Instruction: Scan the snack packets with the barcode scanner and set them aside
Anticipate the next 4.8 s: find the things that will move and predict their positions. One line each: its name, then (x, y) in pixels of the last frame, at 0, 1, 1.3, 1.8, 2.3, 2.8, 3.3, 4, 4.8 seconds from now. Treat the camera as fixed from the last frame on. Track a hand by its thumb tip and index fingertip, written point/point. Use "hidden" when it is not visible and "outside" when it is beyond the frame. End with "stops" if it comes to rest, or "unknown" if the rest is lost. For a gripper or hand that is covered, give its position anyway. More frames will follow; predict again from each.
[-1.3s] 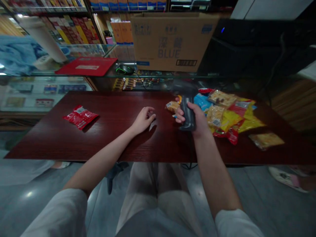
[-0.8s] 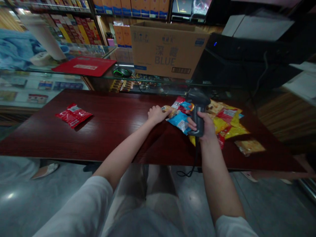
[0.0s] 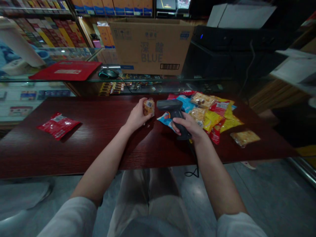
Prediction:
black barcode scanner: (175, 115) (178, 111) (180, 111) (182, 110) (187, 111) (189, 111) (196, 115) (190, 125) (182, 127)
small clear-wrapped golden pastry: (149, 107) (129, 110) (118, 111) (100, 112) (97, 112) stops
blue snack packet: (167, 120) (167, 120) (167, 120) (167, 120) (167, 120) (174, 125) (168, 125) (157, 112) (151, 115)
left hand: (151, 115)/(147, 100) (129, 110)/(121, 98) (141, 113)/(137, 109) (128, 115)/(121, 113) (154, 114)/(150, 107) (170, 130)/(166, 117) (164, 128)/(158, 108) (154, 112)/(148, 106) (151, 111)/(148, 108)
right hand: (171, 118)/(167, 118) (175, 116)/(169, 115) (176, 116)/(171, 115) (178, 115)/(172, 114) (185, 114)/(182, 115) (189, 114)/(184, 114) (196, 119)/(187, 113) (189, 131)/(183, 125) (179, 134)/(178, 131)

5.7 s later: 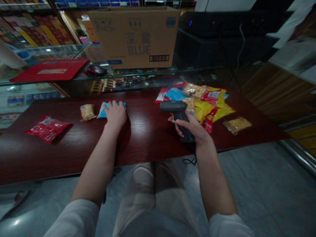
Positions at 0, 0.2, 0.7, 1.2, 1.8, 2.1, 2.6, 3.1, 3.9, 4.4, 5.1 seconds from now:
black barcode scanner: (179, 116) (183, 113) (192, 108) (188, 111) (180, 130) (179, 131) (178, 131) (180, 130) (180, 131) (183, 128) (182, 129)
red snack packet: (162, 95) (162, 95) (168, 93) (156, 103) (150, 122) (151, 120) (149, 122) (138, 122) (102, 129) (98, 125) (98, 125)
blue snack packet: (175, 94) (175, 94) (175, 94) (175, 94) (175, 94) (175, 94) (175, 94) (175, 94) (175, 94) (175, 94) (149, 117)
left hand: (124, 107)/(126, 104) (135, 108)/(134, 101) (164, 100)/(156, 97) (154, 109)/(148, 101) (153, 121)/(149, 104) (154, 121)/(148, 104) (156, 124)/(149, 104) (141, 120)/(139, 108) (126, 119)/(124, 112) (154, 107)/(146, 97) (146, 110)/(146, 104)
right hand: (175, 121)/(172, 118) (179, 118)/(176, 112) (189, 113)/(182, 106) (185, 115)/(178, 109) (176, 135)/(170, 131) (175, 136)/(170, 130) (172, 136)/(170, 133) (175, 136)/(170, 129) (176, 136)/(170, 129) (179, 133)/(172, 124) (179, 133)/(171, 127)

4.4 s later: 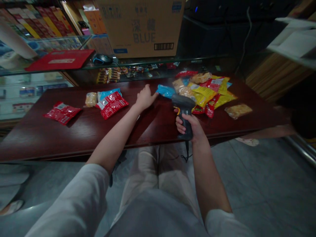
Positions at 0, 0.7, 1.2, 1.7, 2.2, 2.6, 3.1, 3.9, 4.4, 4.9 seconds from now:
black barcode scanner: (185, 111) (185, 112) (182, 114) (181, 114) (183, 113) (185, 113) (195, 104) (201, 105) (202, 105) (199, 106)
blue snack packet: (166, 92) (155, 97) (142, 101) (142, 102) (136, 98) (121, 98) (121, 98) (125, 96) stops
clear-wrapped golden pastry: (186, 93) (186, 93) (186, 93) (186, 93) (186, 93) (186, 93) (185, 94) (184, 95) (171, 94) (158, 94)
left hand: (158, 95)/(150, 86) (151, 97)/(150, 91) (140, 97)/(138, 94) (141, 96)/(141, 95) (136, 93)/(135, 93) (118, 89)/(105, 76) (130, 99)/(128, 91) (184, 98)/(180, 97) (168, 95)/(164, 91) (157, 94)/(151, 89)
right hand: (181, 115)/(175, 108) (181, 115)/(174, 111) (178, 119)/(172, 115) (176, 120)/(173, 117) (178, 119)/(174, 115) (180, 118)/(176, 114) (187, 110)/(187, 108) (196, 107)/(193, 106) (197, 108)/(192, 104) (193, 109)/(190, 106)

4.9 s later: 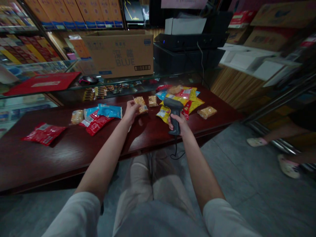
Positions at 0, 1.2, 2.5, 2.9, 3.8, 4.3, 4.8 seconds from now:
clear-wrapped golden pastry: (141, 105) (137, 104) (115, 102) (118, 101) (113, 100) stops
clear-wrapped golden pastry: (153, 101) (153, 101) (153, 101) (153, 101) (153, 101) (151, 100) (146, 97)
left hand: (141, 106)/(135, 102) (138, 104)/(133, 101) (121, 110)/(113, 99) (130, 110)/(132, 103) (156, 103)/(144, 100) (150, 104)/(148, 101) (144, 99)/(145, 94)
right hand: (170, 115)/(168, 113) (167, 118)/(170, 119) (168, 117)/(171, 119) (168, 117)/(171, 119) (169, 116)/(168, 117) stops

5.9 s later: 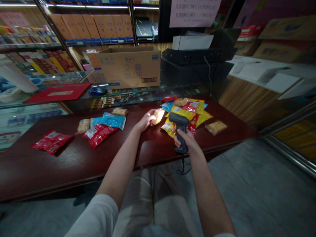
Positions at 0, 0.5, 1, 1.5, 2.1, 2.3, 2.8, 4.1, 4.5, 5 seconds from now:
black barcode scanner: (181, 128) (180, 128) (182, 127) (187, 125) (187, 125) (187, 124) (179, 128) (178, 129) (177, 129) (180, 128)
clear-wrapped golden pastry: (157, 117) (140, 108) (133, 113) (127, 118) stops
yellow snack packet: (169, 128) (169, 128) (169, 128) (169, 128) (169, 127) (161, 120) (147, 113) (143, 110) (128, 112) (122, 111)
left hand: (156, 119)/(159, 111) (140, 112)/(138, 106) (134, 113)/(130, 110) (145, 117)/(139, 113) (167, 126)/(164, 125) (160, 121)/(158, 116) (148, 119)/(145, 111) (145, 117)/(141, 109) (130, 116)/(118, 107) (135, 115)/(131, 112)
right hand: (177, 129)/(175, 131) (176, 129)/(171, 130) (179, 128)/(176, 128) (185, 127)/(183, 121) (185, 127)/(182, 122) (184, 127)/(181, 123) (177, 130)/(173, 127) (175, 131)/(171, 129) (175, 130)/(172, 130) (177, 129)/(175, 129)

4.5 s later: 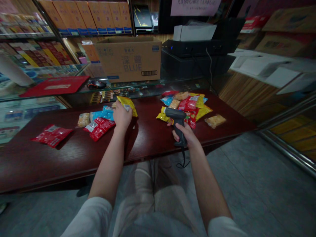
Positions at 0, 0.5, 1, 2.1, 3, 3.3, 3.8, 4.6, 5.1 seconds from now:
black barcode scanner: (178, 122) (181, 121) (183, 119) (178, 122) (181, 122) (182, 120) (191, 112) (192, 111) (174, 111)
yellow snack packet: (163, 115) (163, 115) (163, 115) (151, 111) (140, 107) (126, 99) (126, 100) (123, 102) (123, 102)
clear-wrapped golden pastry: (174, 104) (174, 104) (174, 104) (174, 104) (174, 104) (174, 104) (174, 104) (174, 104) (146, 105)
left hand: (130, 110)/(118, 101) (135, 109)/(131, 106) (161, 119)/(156, 109) (149, 106)/(150, 105) (142, 101)/(137, 100) (123, 98)/(117, 96) (127, 103)/(128, 100) (175, 109)/(171, 108) (141, 107)/(147, 105)
right hand: (175, 123)/(172, 124) (177, 122)/(175, 122) (180, 120)/(178, 119) (176, 124)/(172, 121) (176, 123)/(173, 120) (178, 122)/(175, 119) (187, 114)/(184, 113) (190, 114)/(185, 112) (174, 112)/(168, 111)

